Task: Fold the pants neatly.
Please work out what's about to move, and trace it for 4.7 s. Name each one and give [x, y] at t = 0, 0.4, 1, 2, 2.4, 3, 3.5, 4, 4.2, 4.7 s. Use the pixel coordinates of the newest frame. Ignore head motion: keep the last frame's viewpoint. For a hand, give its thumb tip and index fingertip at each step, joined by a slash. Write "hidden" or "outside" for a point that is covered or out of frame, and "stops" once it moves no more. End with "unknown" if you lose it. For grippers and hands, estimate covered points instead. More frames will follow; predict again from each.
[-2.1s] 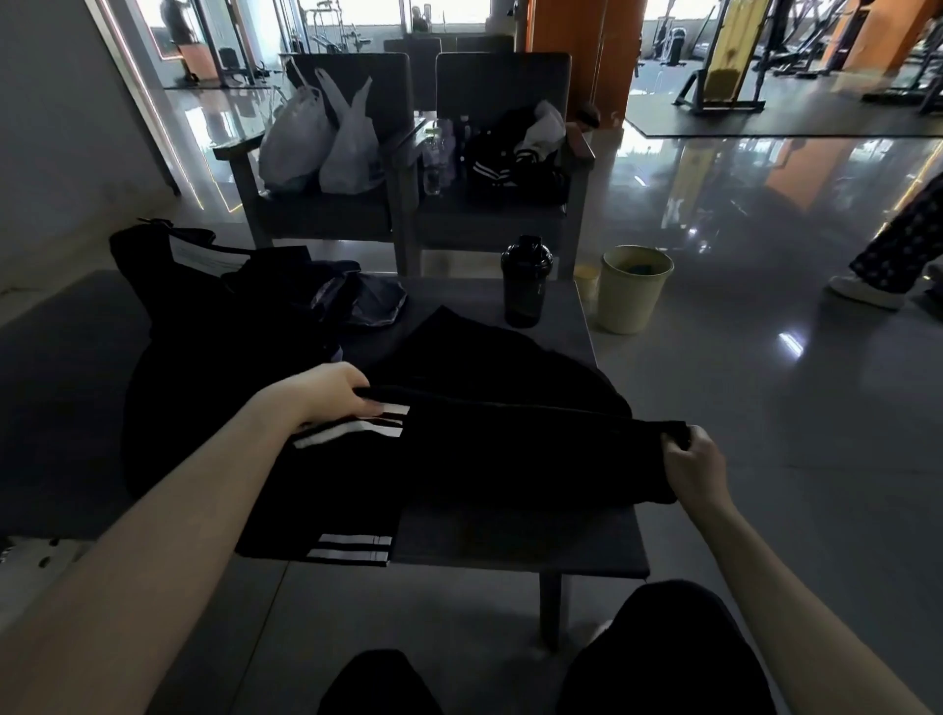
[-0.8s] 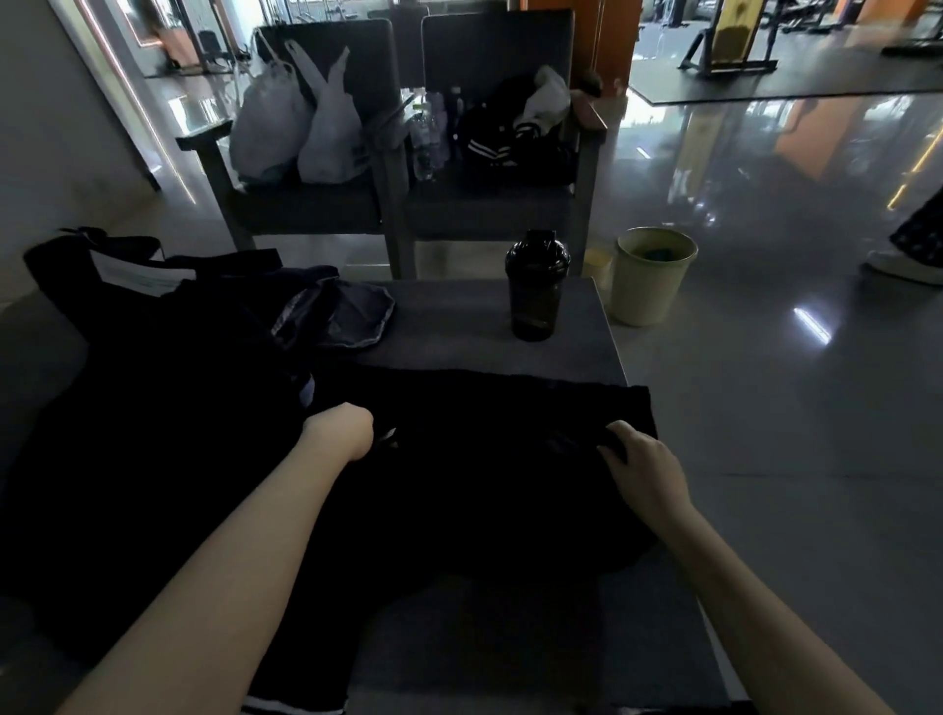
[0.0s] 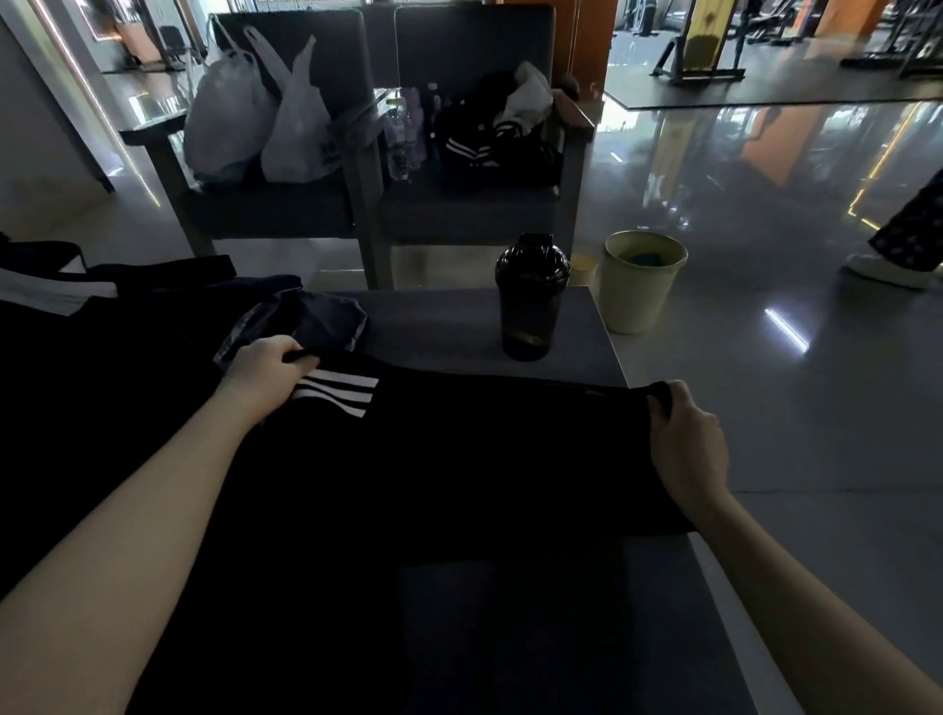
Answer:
black pants with white stripes: [479, 460] [476, 460] [476, 467] [512, 593] [464, 589] [476, 572] [476, 573] [472, 589] [469, 592] [459, 624]
left hand: [313, 354]/[308, 357] [321, 403]/[309, 403] [305, 392]/[302, 379] [51, 481]/[115, 455] [202, 449]/[212, 425] [256, 516]/[211, 492] [261, 568]/[246, 559] [234, 655]/[219, 616] [201, 558]/[190, 542] [145, 690]/[130, 677]
right hand: [658, 394]/[652, 396] [641, 397]/[646, 399] [629, 431]/[630, 421] [792, 440]/[794, 478] [660, 491]/[666, 477] [647, 519]/[681, 462] [671, 540]/[710, 477] [675, 575]/[710, 506] [680, 606]/[711, 514] [562, 714]/[563, 619]

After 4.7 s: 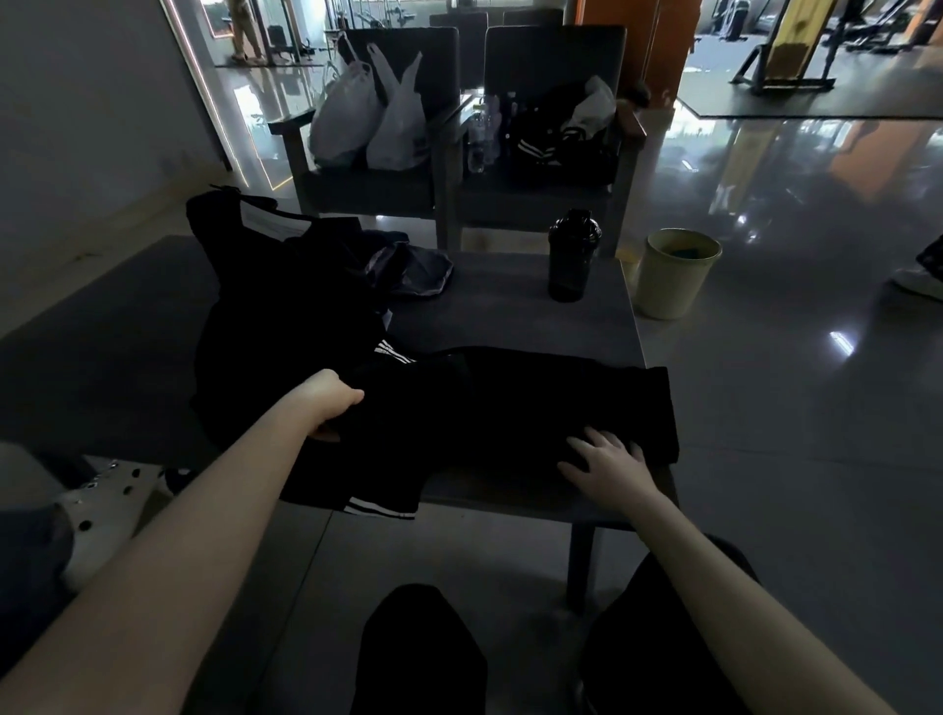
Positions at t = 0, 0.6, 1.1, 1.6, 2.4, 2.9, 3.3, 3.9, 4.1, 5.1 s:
black pants with white stripes: [508, 410] [502, 413] [508, 413] [514, 401] [521, 407] [522, 402] [522, 402] [539, 403] [545, 396] [551, 397]
left hand: [364, 394]/[349, 398] [361, 402]/[355, 410] [343, 417]/[381, 374] [394, 339]/[391, 356] [447, 411]/[450, 375] [486, 407]/[470, 372] [487, 409]/[469, 371] [507, 411]/[487, 378] [527, 412]/[504, 379] [541, 413]/[528, 385]
right hand: [560, 459]/[568, 425] [493, 486]/[510, 432] [478, 457]/[492, 447] [503, 424]/[524, 442] [522, 411]/[537, 415] [546, 418]/[557, 413] [589, 399]/[609, 383] [674, 415]/[691, 414] [673, 368]/[694, 358] [572, 407]/[576, 379]

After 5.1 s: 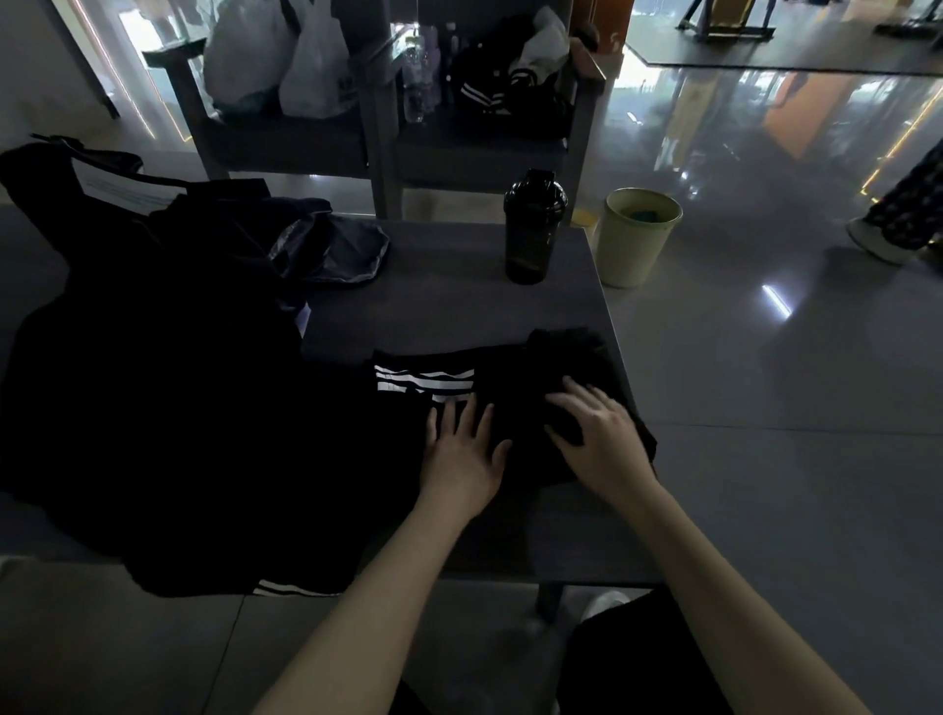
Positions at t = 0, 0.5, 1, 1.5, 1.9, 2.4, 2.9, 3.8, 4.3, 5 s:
black pants with white stripes: [516, 410] [510, 416] [524, 418] [530, 410] [541, 426] [548, 427] [545, 427] [525, 397] [526, 375] [527, 393]
left hand: [505, 437]/[487, 398] [492, 437]/[489, 396] [525, 444]/[539, 411] [525, 530]/[523, 466] [508, 507]/[498, 495] [495, 470]/[493, 468] [496, 515]/[506, 440] [473, 399]/[481, 412] [471, 368]/[471, 345] [513, 374]/[498, 346]
right hand: [544, 428]/[546, 391] [527, 406]/[529, 369] [542, 428]/[558, 399] [552, 455]/[571, 412] [549, 529]/[561, 452] [595, 540]/[566, 444] [595, 450]/[594, 444] [595, 394]/[590, 383] [574, 362]/[581, 335] [542, 388]/[552, 355]

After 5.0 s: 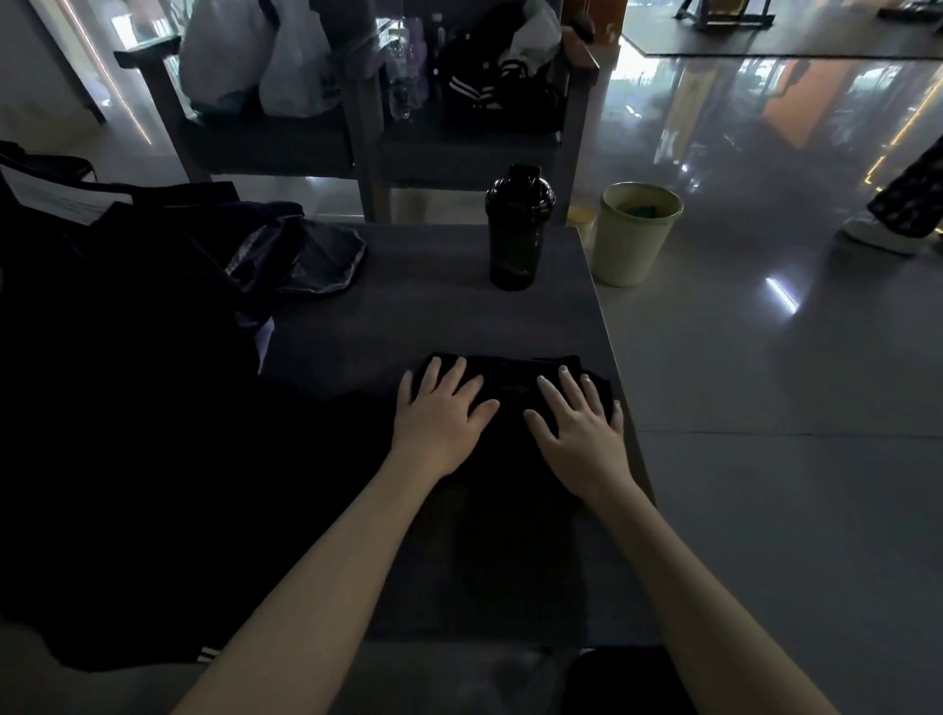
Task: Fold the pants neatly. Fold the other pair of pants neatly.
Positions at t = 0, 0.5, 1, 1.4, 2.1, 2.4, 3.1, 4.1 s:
black pants with white stripes: [508, 420] [500, 414] [522, 344] [520, 323] stops
black striped pants with SPORT logo: [258, 516] [258, 516] [258, 516] [258, 516] [281, 521] [257, 529] [346, 500] [271, 449]
bulky black garment: [96, 457] [96, 457] [96, 457] [96, 457] [96, 457] [96, 457] [96, 457] [8, 513]
left hand: [494, 395]/[479, 362] [457, 383]/[448, 347] [397, 406]/[386, 376] [397, 402]/[384, 375] [285, 446]/[269, 406] [264, 434]/[269, 430] [198, 480]/[181, 440] [114, 472]/[36, 439]
right hand: [527, 410]/[540, 372] [508, 432]/[521, 389] [525, 360]/[512, 328] [527, 335]/[513, 309] [322, 488]/[338, 409] [290, 517]/[310, 403] [457, 420]/[468, 433] [396, 476]/[444, 398]

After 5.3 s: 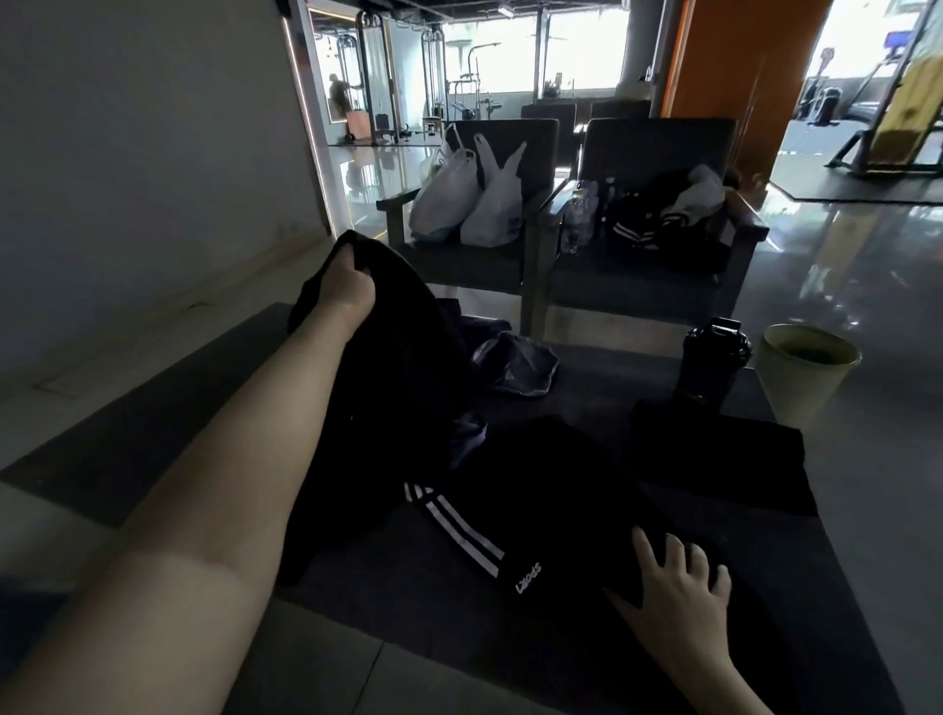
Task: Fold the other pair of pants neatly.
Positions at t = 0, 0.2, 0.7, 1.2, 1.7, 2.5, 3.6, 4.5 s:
black striped pants with SPORT logo: [567, 523] [567, 523] [567, 523] [596, 553] [652, 612] [717, 625] [713, 583] [662, 519]
bulky black garment: [361, 398] [396, 401] [368, 421] [359, 428] stops
left hand: [360, 266]/[349, 237] [424, 360]/[400, 318] [432, 413]/[422, 384] [550, 617]/[553, 555] [579, 580]/[575, 585] [556, 503]/[557, 494] [504, 383]/[507, 389] [589, 453]/[580, 434]
right hand: [598, 618]/[643, 566] [605, 567]/[645, 588] [611, 626]/[637, 564] [652, 640]/[673, 569] [723, 675]/[727, 597] [854, 642]/[861, 633] [937, 469]/[921, 472] [772, 495]/[800, 442]

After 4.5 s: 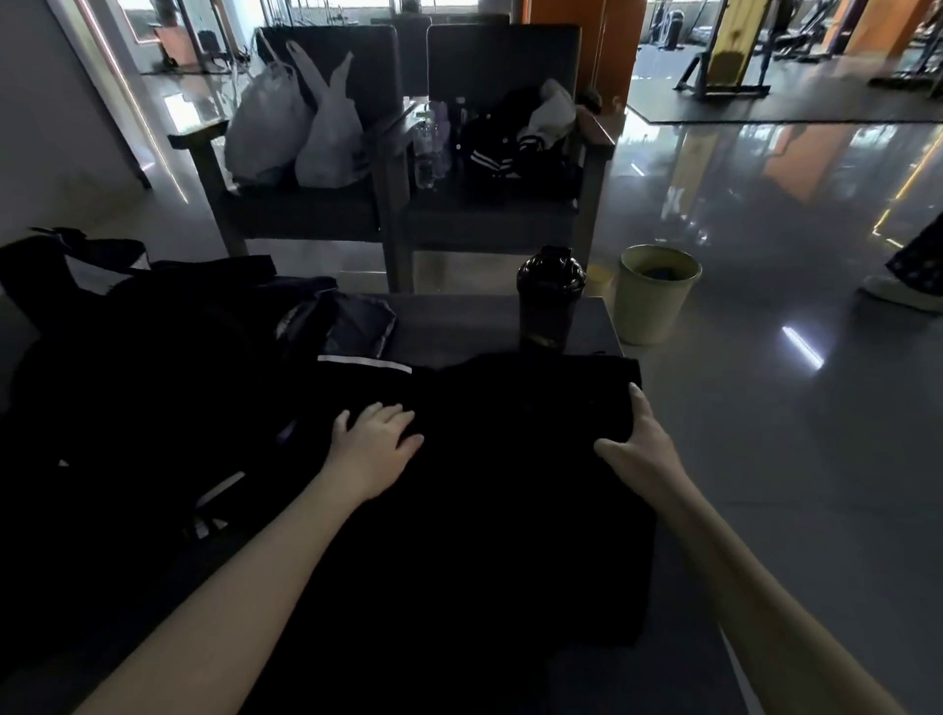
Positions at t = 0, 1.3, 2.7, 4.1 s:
black striped pants with SPORT logo: [479, 509] [463, 546] [488, 598] [496, 556]
left hand: [417, 431]/[410, 406] [414, 661]/[385, 583] [318, 664]/[321, 670] [358, 403]/[356, 392]
right hand: [604, 444]/[630, 378] [633, 633]/[692, 555] [768, 663]/[762, 662] [700, 557]/[691, 554]

